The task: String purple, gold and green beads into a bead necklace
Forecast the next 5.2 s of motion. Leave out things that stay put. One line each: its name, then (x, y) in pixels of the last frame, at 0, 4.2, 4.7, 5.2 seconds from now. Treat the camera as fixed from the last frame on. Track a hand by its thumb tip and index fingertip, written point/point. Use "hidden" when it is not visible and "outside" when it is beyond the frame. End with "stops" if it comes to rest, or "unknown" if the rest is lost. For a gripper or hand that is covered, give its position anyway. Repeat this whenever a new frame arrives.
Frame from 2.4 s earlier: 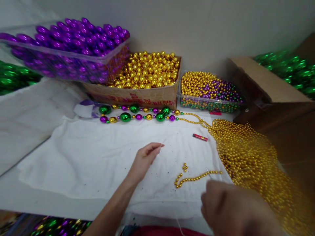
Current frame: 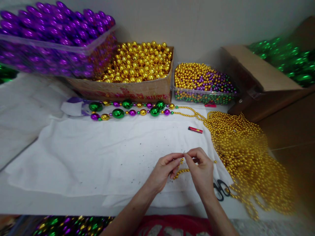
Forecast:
right hand: (187, 154)/(187, 160) (232, 96)/(227, 99) (210, 80)/(211, 81) (208, 80)/(208, 82)

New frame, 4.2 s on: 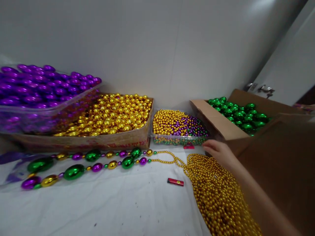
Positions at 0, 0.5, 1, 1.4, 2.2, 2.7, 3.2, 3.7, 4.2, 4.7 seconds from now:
right hand: (206, 149)/(203, 150) (187, 127)/(188, 127) (186, 126)/(187, 127) (183, 125)/(185, 125) (171, 134)/(173, 134) (181, 123)/(180, 126) (174, 128)/(176, 130) (181, 128)/(181, 128) (176, 132)/(178, 133) (181, 128)/(182, 130)

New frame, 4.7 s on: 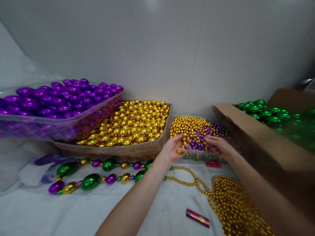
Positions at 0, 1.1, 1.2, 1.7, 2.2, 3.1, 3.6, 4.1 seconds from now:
handful of small gold beads: (181, 149) (166, 193) (162, 196) (156, 209) (153, 215) outside outside outside
handful of small purple beads: hidden (212, 139) (213, 139) (207, 139) (217, 140) (210, 199) (212, 208) hidden
left hand: (185, 134)/(190, 140) (167, 184)/(172, 177) (162, 189)/(168, 181) (159, 197)/(161, 200) (159, 205)/(161, 203) outside outside/(180, 235) outside
right hand: (205, 139)/(205, 141) (218, 130)/(208, 132) (217, 129)/(209, 132) (203, 136)/(203, 136) (213, 133)/(210, 134) (205, 178)/(201, 179) (208, 182)/(201, 187) outside

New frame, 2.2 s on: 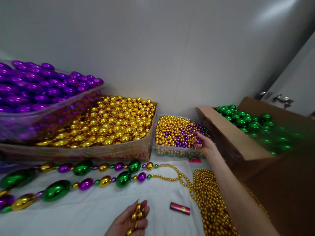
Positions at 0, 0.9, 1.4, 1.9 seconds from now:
handful of small gold beads: (136, 216) outside outside outside
handful of small purple beads: (198, 140) (191, 191) (193, 199) hidden
left hand: (143, 205)/(145, 203) outside outside/(164, 228) outside
right hand: (195, 133)/(193, 134) (187, 174)/(184, 174) (190, 177)/(184, 182) outside

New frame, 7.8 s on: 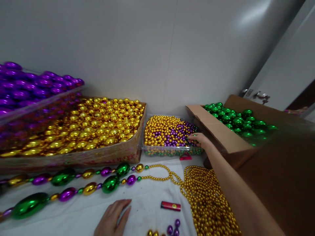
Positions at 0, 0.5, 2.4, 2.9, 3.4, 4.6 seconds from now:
handful of small green beads: (193, 139) (190, 206) hidden (167, 233) stops
handful of large gold beads: hidden hidden hidden hidden (100, 145) (151, 207)
left hand: (129, 210)/(130, 203) (126, 229)/(131, 221) unknown
right hand: (190, 132)/(188, 134) (195, 194)/(186, 188) unknown

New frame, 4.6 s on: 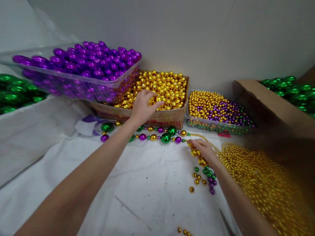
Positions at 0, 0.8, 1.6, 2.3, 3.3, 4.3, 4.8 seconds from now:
handful of large gold beads: (197, 154) (197, 156) hidden hidden hidden (197, 166) (197, 166)
large gold bead: (153, 100) (191, 166) hidden hidden hidden hidden (191, 169)
pair of large purple beads: hidden hidden hidden hidden (70, 70) (164, 172) (182, 163)
handful of large purple beads: hidden hidden hidden hidden (92, 80) (193, 152) (188, 154)
left hand: (163, 103)/(158, 98) (192, 170)/(192, 158) (131, 149)/(135, 147) (75, 80)/(82, 79) (73, 81)/(78, 73) (168, 164)/(168, 165) (188, 167)/(184, 162)
right hand: (192, 141)/(188, 143) (204, 150)/(198, 145) (127, 90)/(126, 94) (92, 89)/(94, 86) (82, 82)/(88, 82) (190, 145)/(187, 147) (185, 156)/(183, 151)

